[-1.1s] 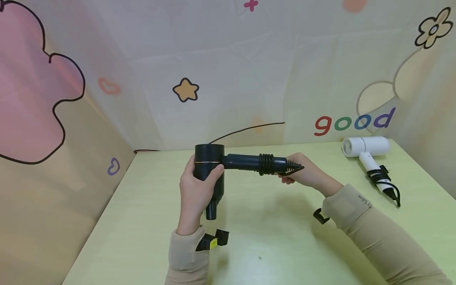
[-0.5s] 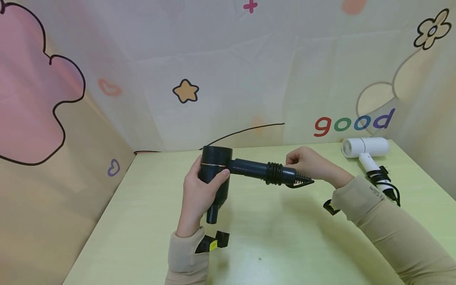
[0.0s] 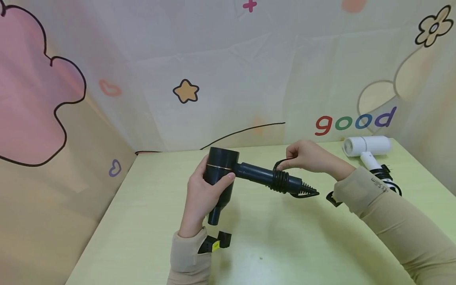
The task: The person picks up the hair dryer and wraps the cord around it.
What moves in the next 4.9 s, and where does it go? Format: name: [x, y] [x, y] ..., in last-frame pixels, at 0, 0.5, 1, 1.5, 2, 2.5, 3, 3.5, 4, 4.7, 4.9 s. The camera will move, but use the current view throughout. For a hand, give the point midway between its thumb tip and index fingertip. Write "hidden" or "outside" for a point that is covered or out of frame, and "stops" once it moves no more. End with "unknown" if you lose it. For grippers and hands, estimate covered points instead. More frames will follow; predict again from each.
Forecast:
black hair dryer with cord: [242, 170] [244, 175] [245, 177] [243, 176] [242, 175] [239, 171] [234, 167] [230, 165] [229, 165] [230, 168] [232, 169]
left hand: [229, 162] [229, 163] [230, 164] [228, 165] [227, 164] [222, 161] [217, 159] stops
right hand: [286, 166] [288, 161] [283, 157] [279, 157] [273, 164] [268, 172] [262, 180] [259, 181] [253, 178] [250, 175] [253, 174]

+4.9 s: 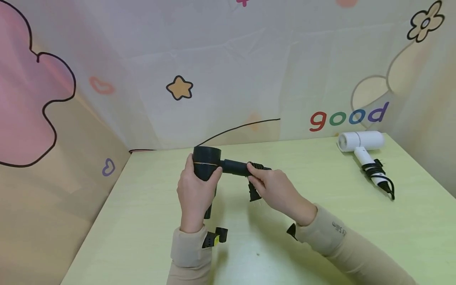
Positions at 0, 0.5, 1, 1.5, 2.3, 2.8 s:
black hair dryer with cord: [227, 166] [234, 170] [249, 180] [291, 147] [318, 138] [313, 150]
left hand: [209, 159] [219, 160] [232, 165] [220, 165] stops
right hand: [248, 171] [254, 174] [266, 193] [300, 163] [326, 150] [319, 157]

